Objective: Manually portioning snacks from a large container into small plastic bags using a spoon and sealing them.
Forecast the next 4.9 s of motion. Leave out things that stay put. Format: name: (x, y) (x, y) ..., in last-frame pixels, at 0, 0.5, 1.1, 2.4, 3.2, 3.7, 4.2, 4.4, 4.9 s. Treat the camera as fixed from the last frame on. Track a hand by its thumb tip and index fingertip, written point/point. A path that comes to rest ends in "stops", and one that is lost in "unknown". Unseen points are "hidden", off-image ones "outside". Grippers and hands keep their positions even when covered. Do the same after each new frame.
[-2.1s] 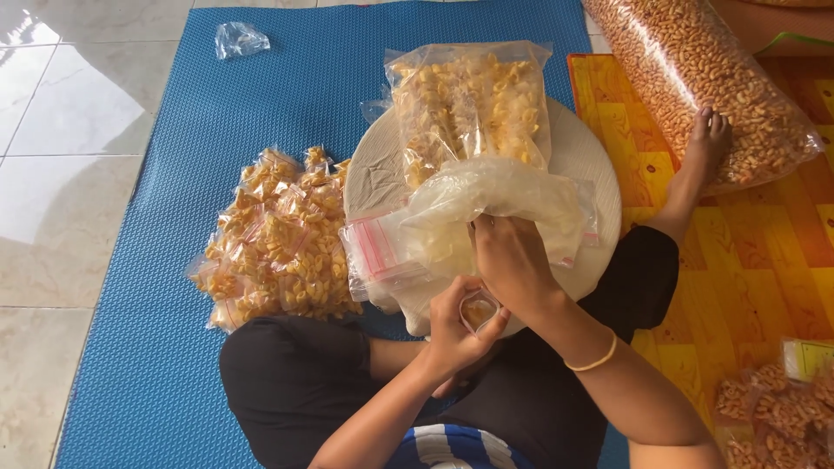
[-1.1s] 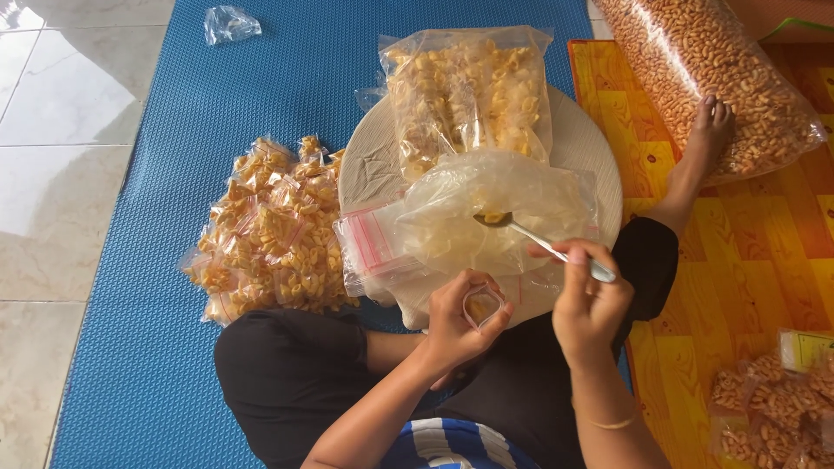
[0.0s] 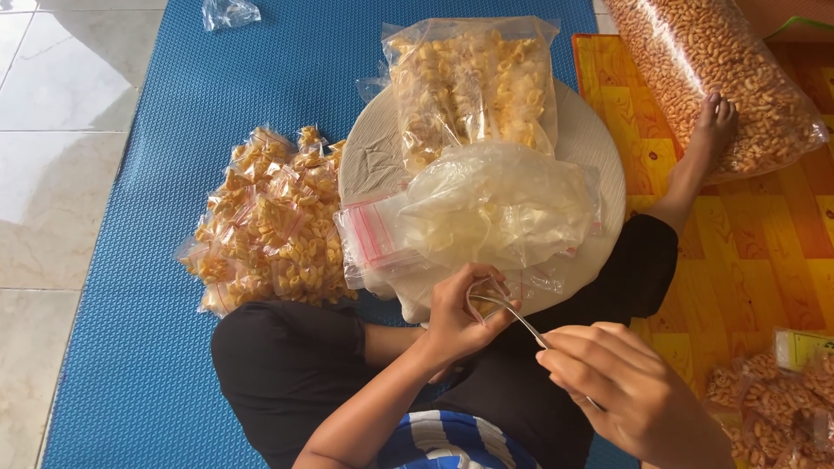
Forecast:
metal spoon with white handle: (532, 331) (506, 215) (495, 213) (560, 323) (516, 239) (492, 213) (522, 230) (516, 228) (501, 222)
right hand: (549, 384)/(541, 356) (504, 229)/(497, 219) (477, 204)/(483, 223) (580, 360)/(572, 354) (522, 267)/(511, 255) (477, 207)/(487, 239) (524, 229)/(508, 221) (483, 209)/(483, 213) (509, 222)/(491, 221)

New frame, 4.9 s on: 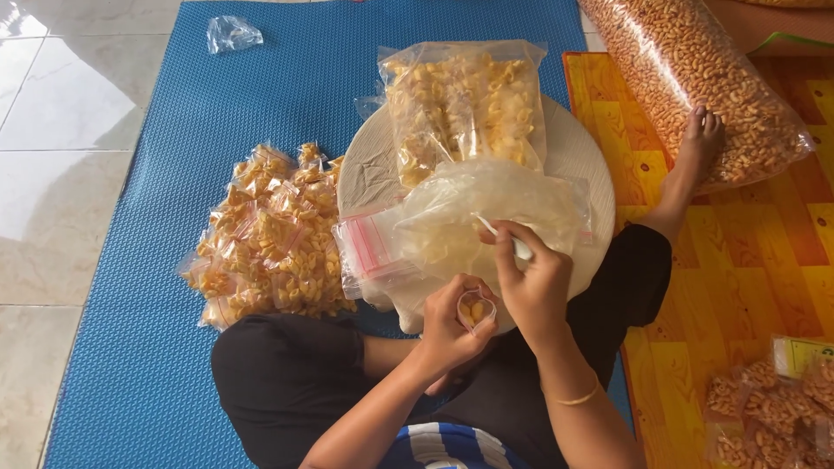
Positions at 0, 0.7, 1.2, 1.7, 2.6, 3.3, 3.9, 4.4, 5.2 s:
metal spoon with white handle: (495, 232) (562, 315) (532, 337) (633, 356) hidden hidden (604, 357) (590, 327) (541, 314)
small clear zip bag: (476, 310) (473, 306) (475, 309) (467, 310) (500, 337) (500, 326) (226, 281) (228, 258) (226, 257)
left hand: (499, 319)/(484, 294) (500, 308)/(487, 283) (499, 319)/(488, 286) (480, 306)/(485, 290) (500, 322)/(503, 310) (486, 306)/(491, 302) (182, 284)/(184, 300) (226, 240)/(231, 237) (244, 249)/(220, 237)
right hand: (503, 232)/(486, 231) (605, 336)/(586, 330) (558, 384)/(543, 363) (762, 431)/(693, 407) (513, 317)/(511, 312) (523, 312)/(518, 308) (593, 322)/(588, 322) (555, 309)/(563, 298) (513, 302)/(525, 304)

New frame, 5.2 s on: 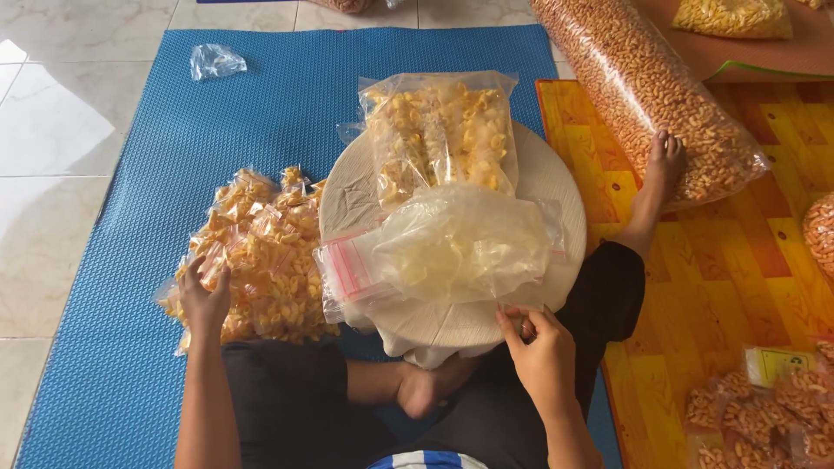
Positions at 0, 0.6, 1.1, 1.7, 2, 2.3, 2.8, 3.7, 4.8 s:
metal spoon with white handle: (526, 331) hidden hidden hidden hidden hidden hidden hidden (600, 366)
small clear zip bag: (511, 313) (450, 337) (446, 350) (450, 340) (453, 345) (455, 340) (462, 344) (475, 369) (471, 349)
left hand: (227, 270)/(203, 258) (456, 380)/(437, 337) (433, 337)/(451, 343) (456, 350)/(444, 350) (463, 363)/(444, 362) (453, 349)/(444, 353) (455, 351)/(450, 347) (492, 401)/(475, 318) (490, 353)/(489, 330)
right hand: (499, 319)/(510, 321) (468, 324)/(474, 324) (450, 369)/(466, 364) (457, 368)/(461, 356) (462, 368)/(464, 361) (468, 358)/(471, 340) (492, 371)/(469, 347) (473, 386)/(465, 362) (710, 414)/(597, 348)

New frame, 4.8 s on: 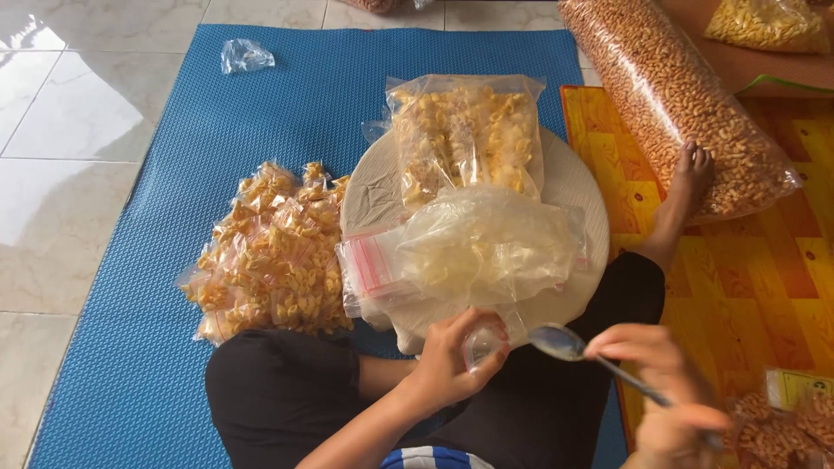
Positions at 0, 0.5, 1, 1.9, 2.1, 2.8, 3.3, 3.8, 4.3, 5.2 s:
metal spoon with white handle: (612, 369) (513, 272) (495, 262) (471, 249) (474, 250) (490, 254) (513, 261) (557, 312) (529, 371) (524, 282)
left hand: (501, 351)/(501, 328) (499, 336)/(492, 325) (496, 334)/(488, 320) (504, 333)/(488, 325) (506, 334)/(488, 324) (507, 338)/(493, 324) (506, 334)/(492, 323) (503, 331)/(491, 317) (522, 359)/(510, 332) (503, 344)/(493, 323)
right hand: (725, 420)/(609, 352) (512, 298)/(509, 289) (455, 242)/(459, 244) (453, 249)/(467, 257) (465, 242)/(472, 245) (490, 251)/(473, 249) (535, 254)/(514, 270) (602, 314)/(574, 328) (531, 394)/(542, 399) (530, 312)/(520, 290)

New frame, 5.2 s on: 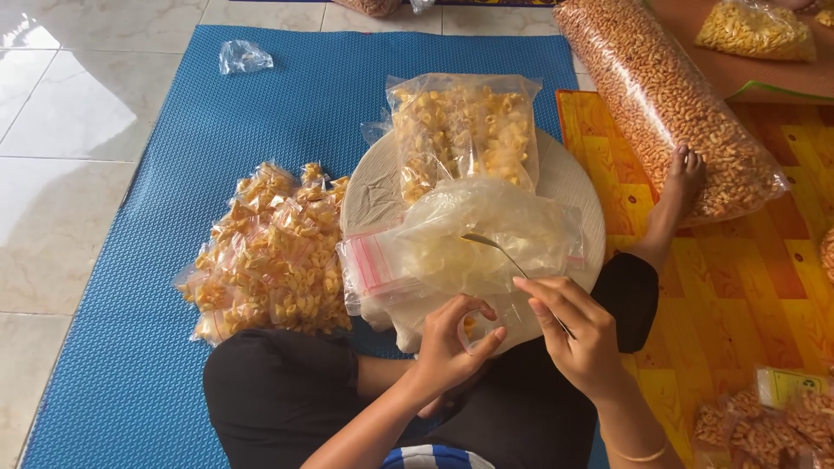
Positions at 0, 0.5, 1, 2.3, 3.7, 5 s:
metal spoon with white handle: (521, 272) (475, 238) hidden (576, 342) (545, 355) (487, 242)
left hand: (501, 334)/(491, 314) (497, 334)/(488, 311) (486, 337)/(489, 311) (504, 342)/(501, 301) (518, 338)/(504, 318) (494, 329)/(488, 306)
right hand: (528, 301)/(518, 280) (485, 273)/(474, 232) (466, 244)/(474, 247) (615, 334)/(585, 351) (559, 403)/(540, 369) (481, 244)/(482, 236)

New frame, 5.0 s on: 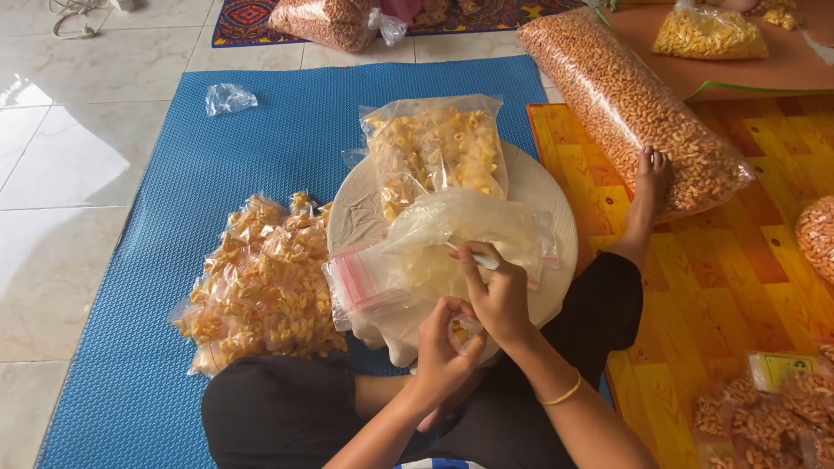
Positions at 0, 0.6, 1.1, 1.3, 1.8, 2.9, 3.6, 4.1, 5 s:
metal spoon with white handle: (467, 254) (467, 251) (463, 253) (473, 258) (482, 267) (522, 361) (524, 361) (516, 357) (450, 255)
left hand: (481, 338)/(473, 316) (474, 333)/(465, 305) (466, 337)/(463, 310) (468, 337)/(463, 308) (465, 339)/(460, 309) (488, 326)/(474, 298) (491, 331)/(477, 308) (493, 345)/(483, 309) (470, 332)/(457, 306)
right hand: (461, 257)/(462, 250) (465, 269)/(463, 253) (445, 251)/(449, 258) (454, 257)/(459, 250) (491, 268)/(484, 266) (535, 408)/(523, 383) (536, 401)/(525, 380) (522, 390)/(512, 367) (444, 254)/(447, 254)

